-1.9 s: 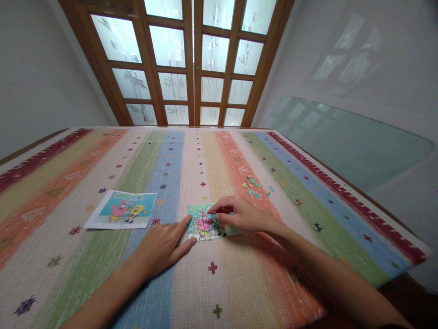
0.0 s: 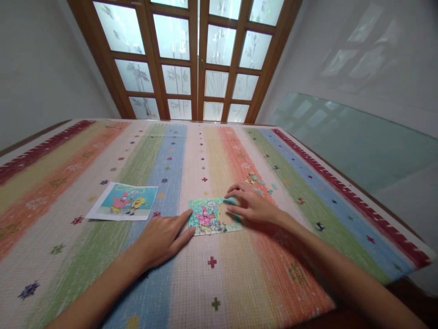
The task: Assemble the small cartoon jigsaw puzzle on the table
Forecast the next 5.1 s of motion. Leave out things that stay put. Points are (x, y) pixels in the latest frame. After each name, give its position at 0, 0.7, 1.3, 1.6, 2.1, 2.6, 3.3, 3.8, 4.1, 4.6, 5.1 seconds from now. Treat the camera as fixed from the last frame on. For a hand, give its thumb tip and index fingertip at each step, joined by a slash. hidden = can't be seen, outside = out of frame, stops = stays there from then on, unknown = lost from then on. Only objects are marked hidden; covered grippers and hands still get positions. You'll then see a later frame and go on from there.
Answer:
left hand: (192, 228)/(190, 213) (189, 222)/(190, 213) (187, 223)/(190, 213) (187, 220)/(190, 214) (194, 233)/(193, 198) stops
right hand: (228, 208)/(225, 202) (236, 223)/(229, 202) (240, 228)/(229, 200) (238, 227)/(229, 201) (242, 231)/(231, 198) (240, 230)/(228, 200) (239, 232)/(228, 202) (252, 185)/(249, 182) (253, 183)/(254, 187) stops

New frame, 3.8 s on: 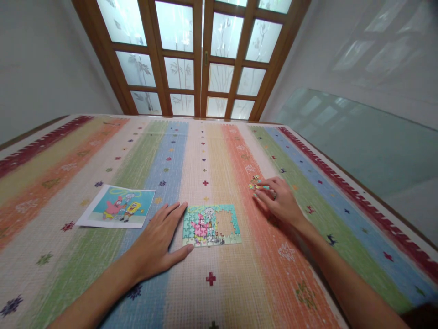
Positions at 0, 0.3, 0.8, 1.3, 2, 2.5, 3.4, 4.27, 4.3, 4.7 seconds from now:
yellow and brown puzzle piece: hidden hidden (256, 187) (257, 186) (220, 229) (219, 230) stops
right hand: (257, 192)/(254, 187) (258, 188)/(259, 192) (257, 188)/(257, 190) (256, 188)/(259, 189) (223, 230)/(222, 231) (225, 229)/(222, 231) (221, 245)/(220, 243) (250, 189)/(248, 184) (251, 188)/(250, 182) (252, 186)/(251, 182)

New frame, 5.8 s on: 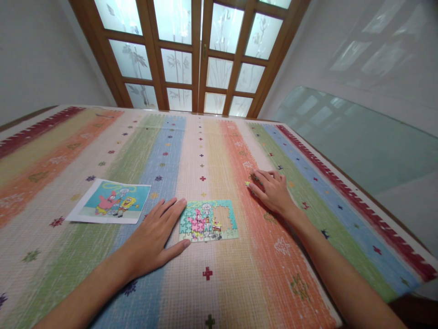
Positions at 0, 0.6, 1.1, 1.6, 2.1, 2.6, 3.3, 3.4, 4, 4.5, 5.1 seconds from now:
yellow patterned puzzle piece: hidden hidden (248, 183) (222, 212) (217, 211) (215, 214) (215, 220) stops
right hand: (251, 184)/(250, 174) (251, 185)/(249, 183) (250, 187)/(248, 184) (228, 212)/(224, 214) (222, 214)/(216, 210) (219, 216)/(213, 216) (223, 229)/(215, 232) (222, 229)/(215, 232) (223, 230)/(219, 233) (220, 231)/(216, 231) (269, 193)/(269, 192)

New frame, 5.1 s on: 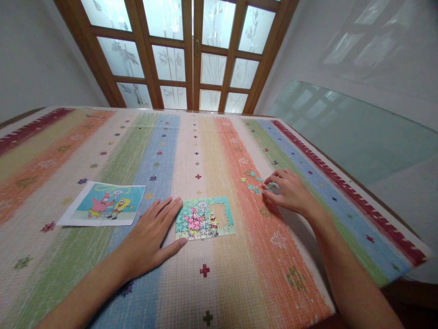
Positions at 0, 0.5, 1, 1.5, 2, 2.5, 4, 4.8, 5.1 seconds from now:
multicolored puzzle piece: (265, 187) (267, 190) (252, 199) (220, 220) (218, 222) stops
right hand: (264, 189)/(264, 188) (267, 191)/(269, 191) (250, 195)/(250, 196) (221, 219)/(219, 222) (219, 220)/(219, 223) (222, 221)/(220, 224) (222, 221)/(220, 223) (235, 201)/(234, 205) (258, 190)/(254, 188)

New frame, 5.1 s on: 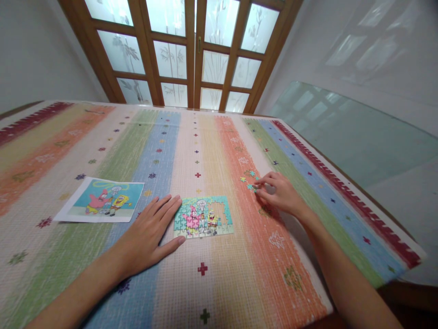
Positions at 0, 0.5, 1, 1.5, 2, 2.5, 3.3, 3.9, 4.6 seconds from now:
teal puzzle piece: (256, 186) (256, 192) (229, 211) (222, 220) stops
right hand: (257, 190)/(253, 188) (256, 192)/(258, 192) (232, 211)/(233, 210) (225, 221)/(228, 223) (227, 222)/(228, 224) (228, 221)/(226, 223) (229, 219)/(228, 221) (228, 220)/(225, 224) (244, 185)/(243, 186)

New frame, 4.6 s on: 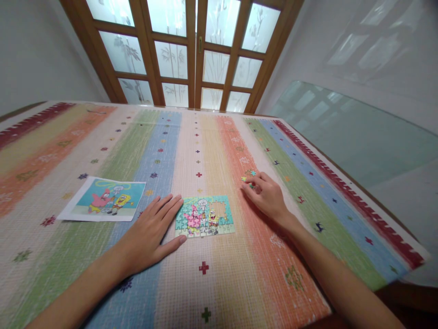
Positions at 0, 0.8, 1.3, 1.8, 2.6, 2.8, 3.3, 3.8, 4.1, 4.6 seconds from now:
yellow puzzle piece: (244, 178) (241, 180) (226, 197) (216, 211) (216, 215) stops
right hand: (245, 185)/(244, 186) (241, 181)/(243, 182) (230, 195)/(224, 196) (219, 210)/(215, 211) (220, 220)/(218, 220) (220, 220)/(218, 222) (228, 222)/(221, 218) (230, 227)/(219, 203) (230, 236)/(220, 197) (231, 240)/(220, 201)

